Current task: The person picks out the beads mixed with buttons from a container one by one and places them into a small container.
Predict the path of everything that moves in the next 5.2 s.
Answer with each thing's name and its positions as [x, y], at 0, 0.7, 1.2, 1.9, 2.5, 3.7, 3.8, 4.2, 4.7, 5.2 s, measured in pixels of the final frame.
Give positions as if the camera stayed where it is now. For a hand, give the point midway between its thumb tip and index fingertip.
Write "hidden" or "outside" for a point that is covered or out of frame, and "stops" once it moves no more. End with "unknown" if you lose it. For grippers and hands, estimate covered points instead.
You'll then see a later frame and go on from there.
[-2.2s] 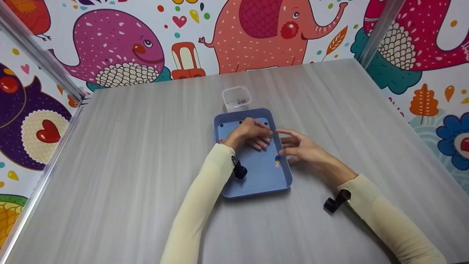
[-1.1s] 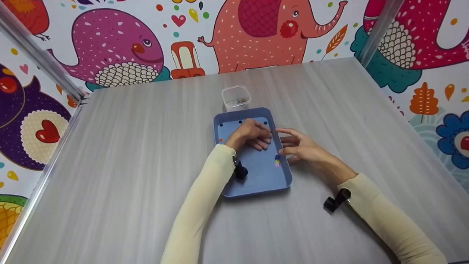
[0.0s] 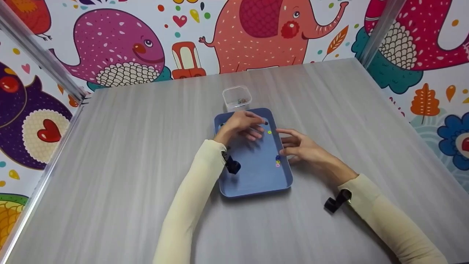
small teal bead: [265, 120] [255, 111] [248, 106] [239, 101] stops
left hand: [263, 125] [255, 116] [247, 110] [237, 104] [234, 105] [243, 109] [244, 110] [248, 114] [257, 120] [262, 133]

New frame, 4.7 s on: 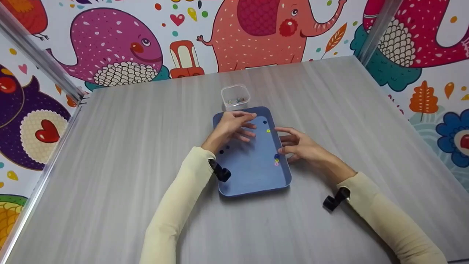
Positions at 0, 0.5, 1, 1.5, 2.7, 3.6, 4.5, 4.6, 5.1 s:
dark blue bead: [276, 156] [276, 156] [276, 156] [276, 156] [276, 156] [272, 145] [261, 119] [258, 115] [244, 102]
left hand: [255, 119] [260, 131] [269, 146] [274, 154] [276, 161] [272, 150] [259, 123] [257, 119] [244, 107]

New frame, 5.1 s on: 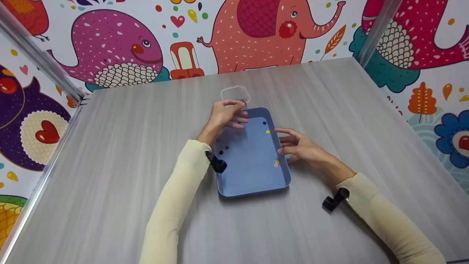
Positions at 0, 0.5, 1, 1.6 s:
dark blue bead: [244, 103] [235, 100] [231, 100] [230, 101]
left hand: [244, 108] [234, 104] [230, 104] [230, 105]

